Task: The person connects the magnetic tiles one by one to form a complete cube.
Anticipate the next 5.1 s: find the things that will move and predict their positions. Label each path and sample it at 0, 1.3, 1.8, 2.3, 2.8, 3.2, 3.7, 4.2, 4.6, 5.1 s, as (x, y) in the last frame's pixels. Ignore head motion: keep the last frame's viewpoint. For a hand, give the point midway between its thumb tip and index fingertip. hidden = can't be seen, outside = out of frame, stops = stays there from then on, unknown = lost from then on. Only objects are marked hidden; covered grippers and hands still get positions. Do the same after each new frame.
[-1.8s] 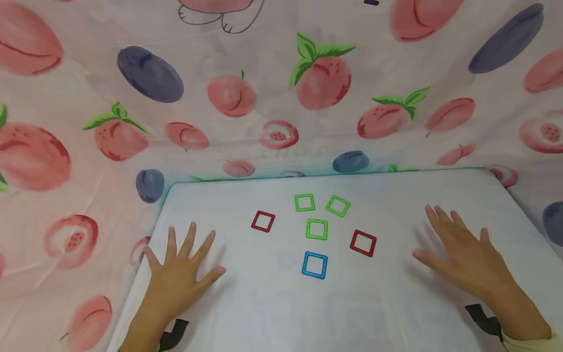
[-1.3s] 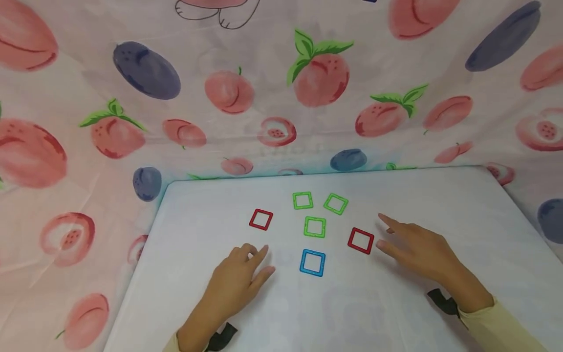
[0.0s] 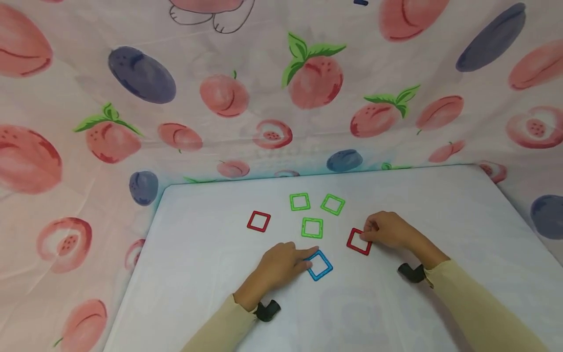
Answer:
red square magnetic tile: (359, 242) (330, 255) (325, 254) (326, 254) (319, 249) (311, 248) stops
green square magnetic tile: (312, 228) (312, 228) (312, 228) (312, 228) (312, 228) (312, 228) (311, 229) (318, 230) (329, 232) (334, 236)
left hand: (316, 256) (316, 259) (315, 257) (315, 258) (310, 247) (308, 247) (306, 249) stops
right hand: (365, 237) (332, 256) (326, 257) (330, 259) (326, 253) (317, 247) (317, 230) (323, 239) (333, 244) (338, 250)

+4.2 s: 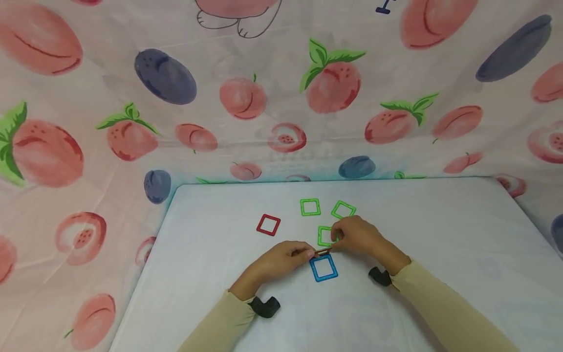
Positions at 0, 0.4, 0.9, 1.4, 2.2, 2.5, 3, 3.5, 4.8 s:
red square magnetic tile: (322, 252) (322, 252) (321, 253) (319, 252) (319, 252) (319, 253) (317, 254) (316, 255) (309, 261)
green square magnetic tile: (328, 236) (339, 238) (344, 242) (343, 248) (335, 253) (334, 253) (332, 254) (330, 254) (320, 249)
right hand: (333, 245) (343, 250) (349, 257) (348, 260) (340, 252) (341, 252) (336, 254) (339, 257) (327, 247)

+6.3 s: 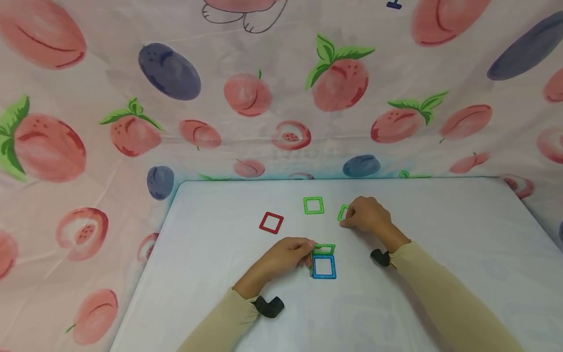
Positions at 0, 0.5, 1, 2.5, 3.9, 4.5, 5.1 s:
red square magnetic tile: (312, 261) (313, 261) (313, 261) (311, 265) (321, 275) stops
green square magnetic tile: (324, 249) (324, 249) (324, 249) (323, 250) (316, 256) (312, 259) (312, 259)
green square magnetic tile: (347, 214) (349, 238) (349, 255) (336, 260) (330, 251) (324, 251) (325, 250)
right hand: (346, 225) (351, 249) (349, 258) (336, 257) (336, 253) (331, 251) (327, 217)

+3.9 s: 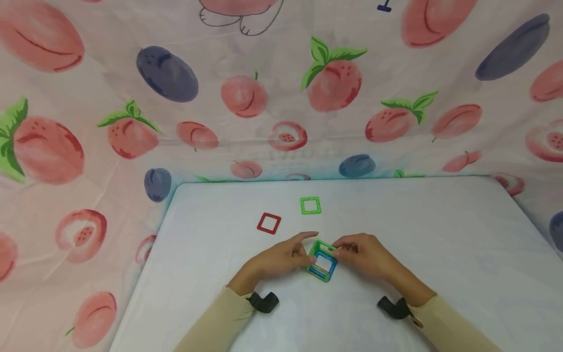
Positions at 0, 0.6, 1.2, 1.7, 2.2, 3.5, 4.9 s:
green square magnetic tile: (311, 205) (311, 205) (311, 205) (310, 205) (330, 219) (339, 260) (336, 260)
right hand: (334, 251) (328, 249) (324, 216) (314, 215) (333, 229) (337, 259) (334, 241)

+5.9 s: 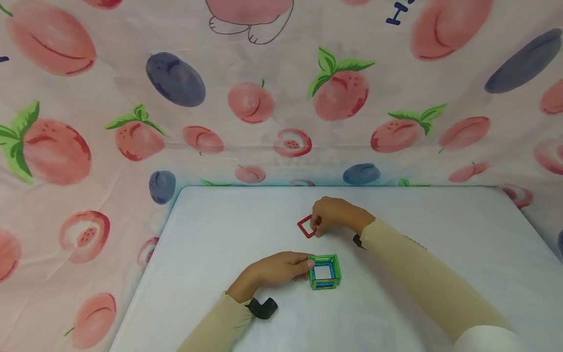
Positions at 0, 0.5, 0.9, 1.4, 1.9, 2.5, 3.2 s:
red square magnetic tile: (309, 226) (343, 241) (332, 258) (321, 270) stops
left hand: (317, 265) (317, 266) (317, 274) (316, 277) (308, 266) (308, 271) (313, 282)
right hand: (317, 235) (349, 251) (340, 273) (329, 285) (324, 254) (324, 257) (334, 285)

